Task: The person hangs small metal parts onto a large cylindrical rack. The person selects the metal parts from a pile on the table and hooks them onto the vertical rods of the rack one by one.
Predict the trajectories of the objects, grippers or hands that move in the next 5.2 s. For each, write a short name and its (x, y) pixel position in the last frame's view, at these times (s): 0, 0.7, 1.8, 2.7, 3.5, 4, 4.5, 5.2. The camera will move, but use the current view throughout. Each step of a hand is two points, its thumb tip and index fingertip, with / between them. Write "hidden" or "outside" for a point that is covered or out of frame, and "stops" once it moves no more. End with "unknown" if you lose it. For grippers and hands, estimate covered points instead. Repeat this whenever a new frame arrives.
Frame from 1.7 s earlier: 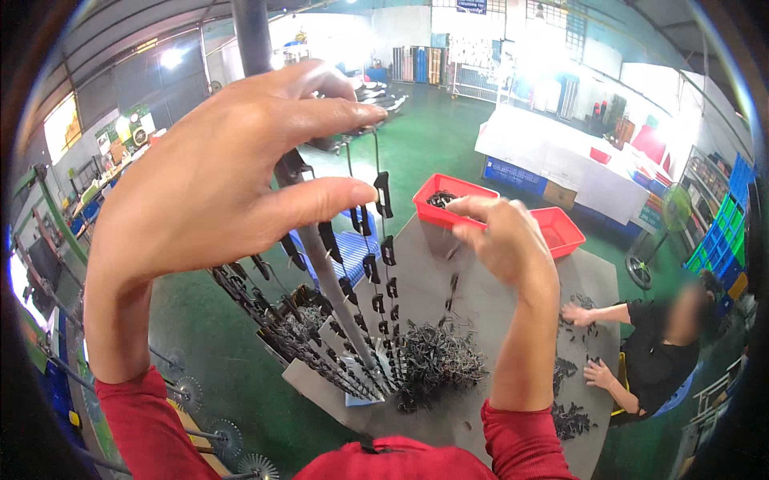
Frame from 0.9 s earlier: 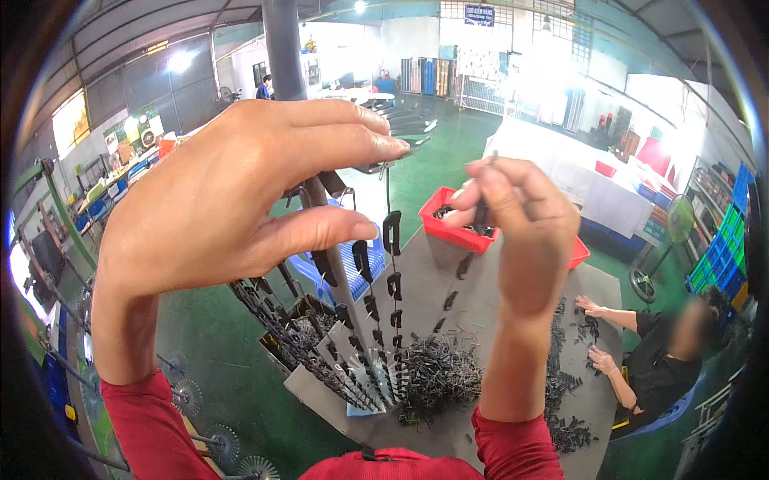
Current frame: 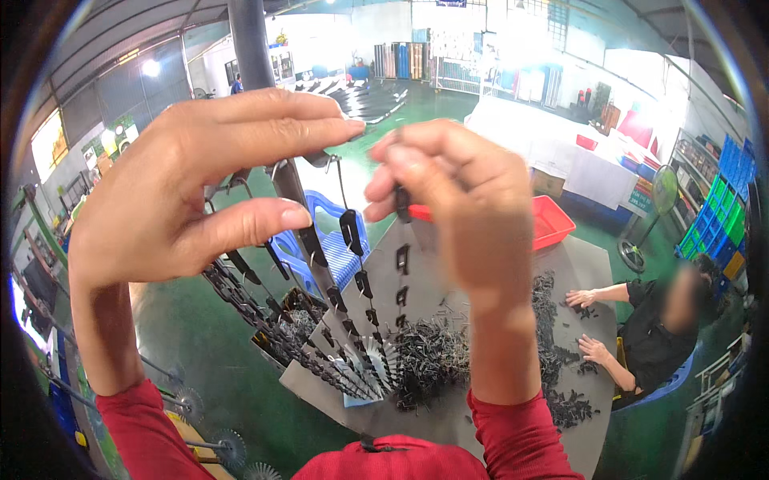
metal rack with spoked discs: (320, 270) (316, 283) (313, 279) (294, 262) (352, 257) (326, 277) (324, 278) (338, 289)
wire string of black parts: (363, 283) (381, 283) hidden hidden hidden hidden hidden hidden
wire string of black parts: (338, 299) (338, 299) (459, 248) hidden hidden hidden hidden hidden
wire string of black parts: hidden hidden (364, 242) (430, 245) hidden hidden hidden hidden
wire string of black parts: hidden hidden (345, 260) (345, 260) (418, 257) (476, 270) hidden hidden
wire string of black parts: hidden hidden (320, 270) (320, 270) (320, 270) (320, 270) (403, 249) (471, 244)
left hand: (304, 244)/(334, 129) (297, 274)/(342, 134) (318, 178)/(340, 103) (304, 201)/(317, 111) (351, 257)/(386, 109) (326, 195)/(347, 79) (320, 240)/(360, 108) (342, 203)/(408, 93)
right hand: (399, 156)/(379, 155) (395, 199)/(380, 177) (473, 178)/(467, 169) (453, 150)/(438, 144) (416, 143)/(397, 144) (470, 198)/(466, 172) (391, 148)/(370, 147) (507, 129)/(470, 133)

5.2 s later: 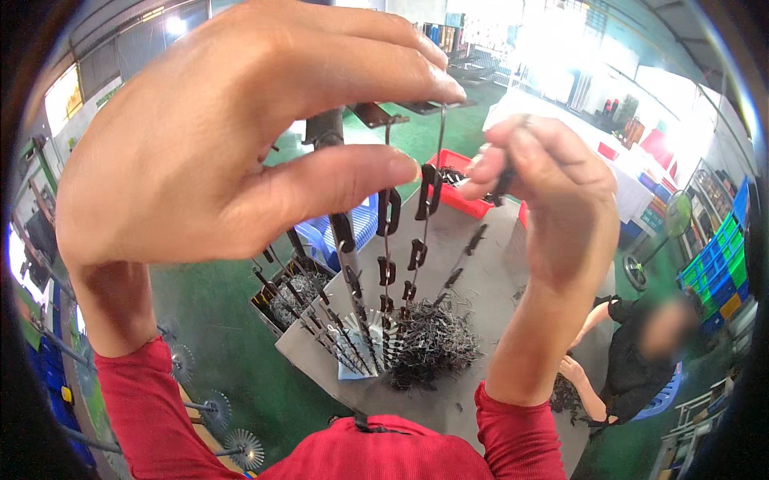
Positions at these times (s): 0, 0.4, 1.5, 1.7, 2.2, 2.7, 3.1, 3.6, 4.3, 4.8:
metal rack with spoked discs: (348, 264) (349, 245) (330, 233) (338, 224) (355, 225) (380, 195) (385, 188) (372, 242) (366, 268) (368, 243)
wire string of black parts: (417, 254) (417, 254) (454, 264) hidden hidden hidden hidden hidden hidden hidden
wire string of black parts: (386, 271) (386, 271) (386, 271) (386, 271) (443, 220) (471, 178) (475, 181) (461, 237) (507, 270) hidden
wire string of black parts: hidden hidden (375, 228) (375, 228) (375, 228) (375, 228) (375, 228) (375, 228) (375, 228) (443, 239)
left hand: (362, 185)/(436, 89) (374, 175)/(424, 66) (343, 181)/(387, 66) (337, 207)/(392, 76) (366, 207)/(435, 95) (390, 148)/(476, 67) (380, 145)/(461, 72) (372, 201)/(449, 111) (386, 187)/(457, 86) (354, 221)/(440, 83)
right hand: (526, 135)/(490, 132) (499, 196)/(497, 164) (471, 204)/(473, 182) (445, 165)/(451, 141) (477, 125)/(459, 133) (515, 102)/(498, 103) (491, 112)/(453, 117) (485, 148)/(446, 166) (522, 214)/(502, 215) (476, 144)/(476, 123)

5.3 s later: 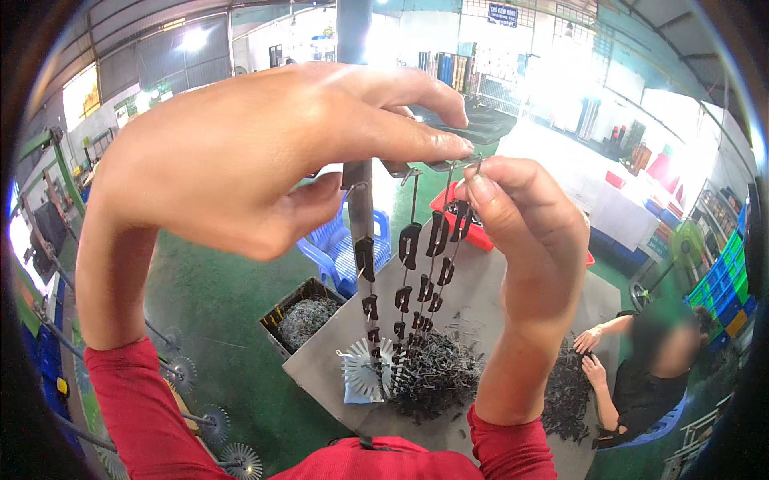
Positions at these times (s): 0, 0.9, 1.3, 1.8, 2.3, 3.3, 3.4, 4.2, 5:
metal rack with spoked discs: (364, 270) (365, 276) (375, 278) (380, 281) (386, 277) (435, 256) (432, 258) (399, 264) (396, 283)
wire string of black parts: (425, 288) (425, 288) (437, 285) (499, 297) hidden hidden hidden hidden hidden
wire string of black parts: (402, 299) (402, 299) (402, 299) (402, 299) (402, 299) (508, 284) (509, 284) hidden hidden
wire string of black parts: (370, 307) (370, 307) (370, 307) (370, 307) (370, 307) (370, 307) (370, 307) (450, 289) (465, 301)
left hand: (311, 184)/(446, 150) (325, 175)/(436, 145) (332, 181)/(433, 169) (357, 173)/(464, 157) (329, 170)/(464, 150) (427, 153)/(538, 155) (429, 151)/(541, 155) (365, 165)/(481, 134) (433, 181)/(517, 187)
right hand: (479, 188)/(475, 175) (498, 233)/(502, 216) (458, 202)/(457, 196) (559, 222)/(547, 203) (507, 235)/(502, 218) (560, 180)/(539, 171) (563, 181)/(542, 171) (495, 227)/(477, 196) (502, 207)/(474, 202)

